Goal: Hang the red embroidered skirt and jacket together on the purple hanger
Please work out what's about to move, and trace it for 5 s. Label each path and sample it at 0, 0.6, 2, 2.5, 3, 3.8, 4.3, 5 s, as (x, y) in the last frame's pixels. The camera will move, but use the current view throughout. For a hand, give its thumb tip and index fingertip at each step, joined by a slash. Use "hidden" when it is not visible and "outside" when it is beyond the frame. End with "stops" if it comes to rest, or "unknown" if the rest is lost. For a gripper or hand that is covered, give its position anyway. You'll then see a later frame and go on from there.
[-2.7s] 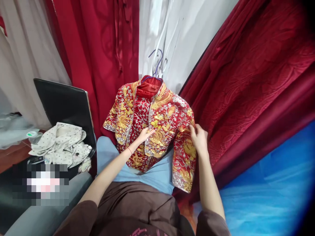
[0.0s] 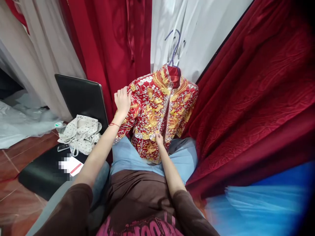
left hand: (132, 90)/(130, 88) (152, 137)/(152, 138) (144, 134)/(143, 133) (153, 138)/(150, 139) (156, 139)/(153, 141) (157, 139)/(155, 140) (158, 139)/(156, 141) (153, 129)/(152, 132)

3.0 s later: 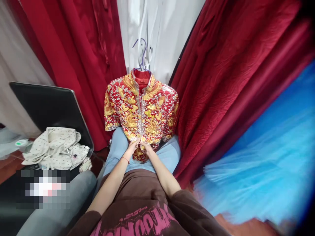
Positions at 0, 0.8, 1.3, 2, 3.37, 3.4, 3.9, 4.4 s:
left hand: (142, 139)/(139, 141) (143, 139)/(141, 141) (143, 139)/(142, 141) (137, 130)/(135, 133) (141, 134)/(139, 137) (141, 134)/(139, 137) (143, 136)/(141, 140) (143, 138)/(140, 136)
right hand: (140, 143)/(143, 142) (142, 141)/(145, 138) (144, 140)/(146, 138) (142, 131)/(144, 131) (142, 132)/(143, 132) (142, 132)/(143, 132) (143, 134)/(145, 134) (140, 143)/(146, 148)

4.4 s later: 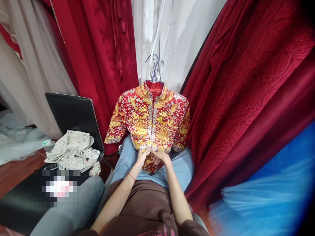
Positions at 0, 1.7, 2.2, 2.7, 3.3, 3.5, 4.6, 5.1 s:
red and gold embroidered jacket: (153, 119) (150, 124) (147, 123) (149, 120) (149, 117) (150, 117) (148, 118) (148, 115)
left hand: (150, 147)/(148, 144) (147, 148)/(146, 149) (146, 148)/(145, 150) (146, 152)/(144, 155) (146, 151)/(145, 149) (146, 151)/(143, 150) (148, 155)/(148, 164) (147, 135)/(148, 135)
right hand: (147, 151)/(153, 158) (147, 145)/(149, 151) (146, 144)/(147, 150) (144, 149)/(144, 155) (146, 148)/(146, 152) (145, 148)/(146, 152) (151, 128)/(150, 131) (148, 128)/(147, 130)

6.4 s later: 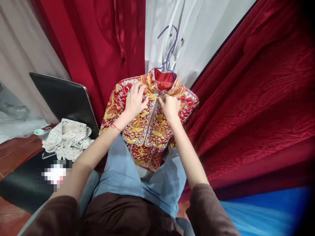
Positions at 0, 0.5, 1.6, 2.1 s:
left hand: (149, 96)/(147, 88) (140, 77)/(138, 82) (132, 80)/(126, 88) (132, 82)/(125, 89)
right hand: (158, 95)/(161, 101) (183, 92)/(186, 96) (183, 90)/(189, 100) (184, 90)/(191, 101)

